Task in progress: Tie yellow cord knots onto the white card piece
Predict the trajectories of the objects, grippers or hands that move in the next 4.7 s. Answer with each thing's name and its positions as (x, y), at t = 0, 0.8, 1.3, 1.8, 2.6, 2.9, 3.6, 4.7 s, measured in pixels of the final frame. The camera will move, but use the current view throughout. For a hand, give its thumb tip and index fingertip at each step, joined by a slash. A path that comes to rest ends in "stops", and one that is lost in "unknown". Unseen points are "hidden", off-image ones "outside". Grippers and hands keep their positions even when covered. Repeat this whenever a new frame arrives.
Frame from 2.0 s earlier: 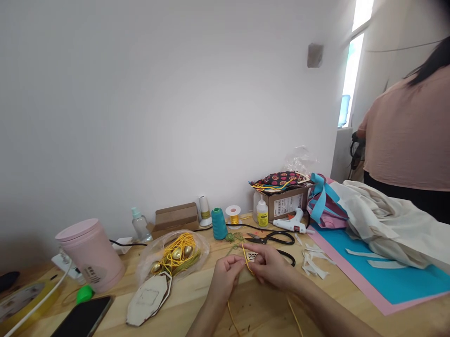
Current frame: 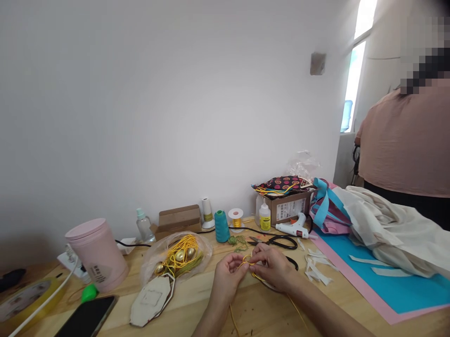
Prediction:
white fan-shaped card piece: (262, 279) (267, 280) (268, 275) (268, 275) (262, 275) (262, 276) (267, 280) (270, 282)
yellow cord: (246, 262) (248, 262) (251, 267) (255, 268) (252, 262) (249, 270) (249, 262) (255, 271)
left hand: (250, 262)/(246, 260) (251, 263)/(248, 263) (250, 259)/(247, 266) (252, 263)/(252, 269) (247, 259)/(247, 265) stops
right hand: (251, 266)/(248, 266) (249, 262)/(248, 266) (258, 248)/(258, 251) (288, 237)/(290, 241) (348, 223)/(329, 226) (319, 235)/(311, 244) (249, 265)/(253, 274) (253, 269)/(257, 277)

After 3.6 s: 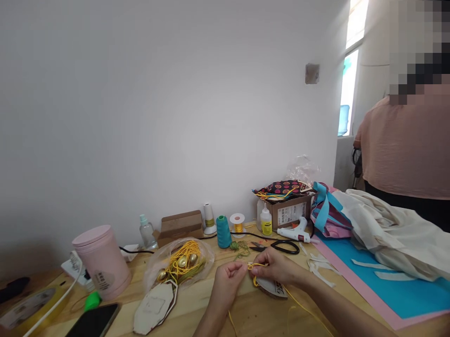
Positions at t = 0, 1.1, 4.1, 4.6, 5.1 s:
yellow cord: (252, 268) (257, 277) (256, 271) (252, 275) (253, 271)
right hand: (252, 271)/(256, 280) (256, 275)/(260, 283) (263, 249)/(268, 256) (255, 263)/(250, 267) (257, 259)/(257, 270)

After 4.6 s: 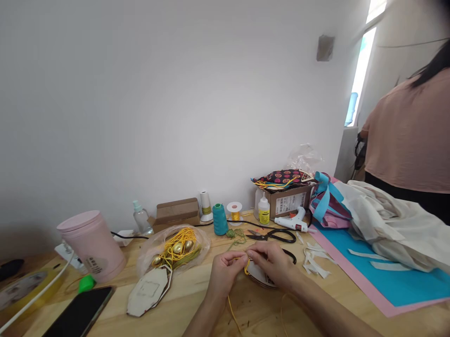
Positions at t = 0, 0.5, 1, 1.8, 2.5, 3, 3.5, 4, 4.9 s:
right hand: (250, 252)/(244, 256) (252, 248)/(252, 258) (252, 248)/(252, 257) (252, 249)/(251, 257) (250, 253)/(250, 258) (250, 254)/(249, 259) (251, 255)/(251, 262) (253, 251)/(255, 260) (253, 252)/(254, 256)

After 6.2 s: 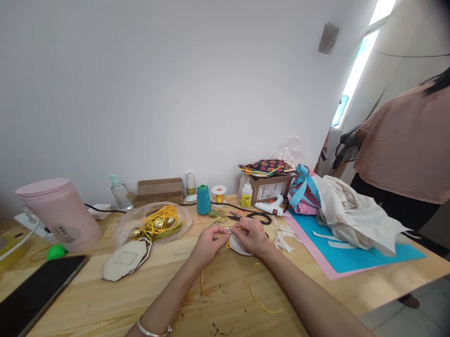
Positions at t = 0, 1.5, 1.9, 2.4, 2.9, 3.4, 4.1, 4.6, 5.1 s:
white fan-shaped card piece: (238, 245) (235, 245) (237, 243) (237, 241) (236, 245) (236, 244) (235, 245) (232, 242) (229, 239)
right hand: (232, 228)/(233, 232) (233, 227)/(234, 234) (235, 225)/(235, 233) (236, 224)/(237, 231) (232, 227)/(232, 233) (233, 226)/(235, 233) (232, 227)/(234, 235) (229, 229)/(219, 229) (230, 237)/(224, 237)

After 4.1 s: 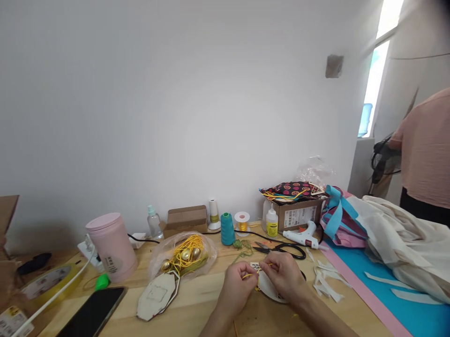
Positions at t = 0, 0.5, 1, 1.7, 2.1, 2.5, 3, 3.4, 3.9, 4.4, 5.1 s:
white fan-shaped card piece: (268, 286) (264, 281) (260, 277) (264, 272) (263, 273) (272, 292) (273, 286) (273, 289) (269, 289) (270, 288) (270, 281)
left hand: (256, 275)/(259, 278) (256, 270)/(257, 275) (258, 268)/(258, 280) (253, 267)/(257, 266) (255, 268)/(254, 259) (260, 272)/(261, 267) (253, 270)/(253, 264) (253, 268)/(252, 262) (253, 268)/(252, 261) (260, 274)/(261, 269) (255, 268)/(256, 270)
right hand: (262, 262)/(264, 271) (258, 265)/(247, 263) (260, 275)/(253, 274) (258, 270)/(255, 273) (260, 268)/(257, 279) (262, 273)/(261, 278) (319, 239)/(325, 259) (264, 264)/(263, 255) (256, 270)/(258, 273) (257, 269)/(256, 273) (267, 251)/(266, 260)

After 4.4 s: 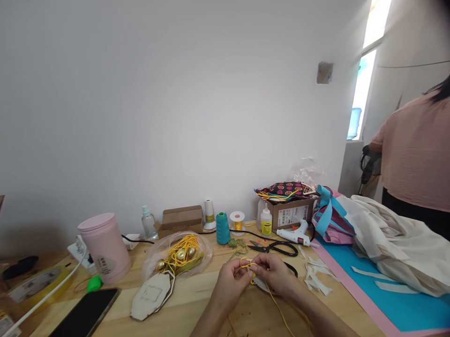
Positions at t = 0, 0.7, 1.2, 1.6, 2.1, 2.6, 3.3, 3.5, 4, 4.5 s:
white fan-shaped card piece: (263, 284) (263, 277) (264, 277) (256, 273) (260, 282) stops
right hand: (251, 266)/(250, 270) (260, 248)/(260, 257) (268, 242)/(265, 242) (254, 267)/(244, 261) (252, 264)/(250, 269) (254, 261)/(252, 266) (255, 255)/(254, 262) (256, 255)/(255, 263) (255, 257)/(254, 264) (254, 259)/(254, 268)

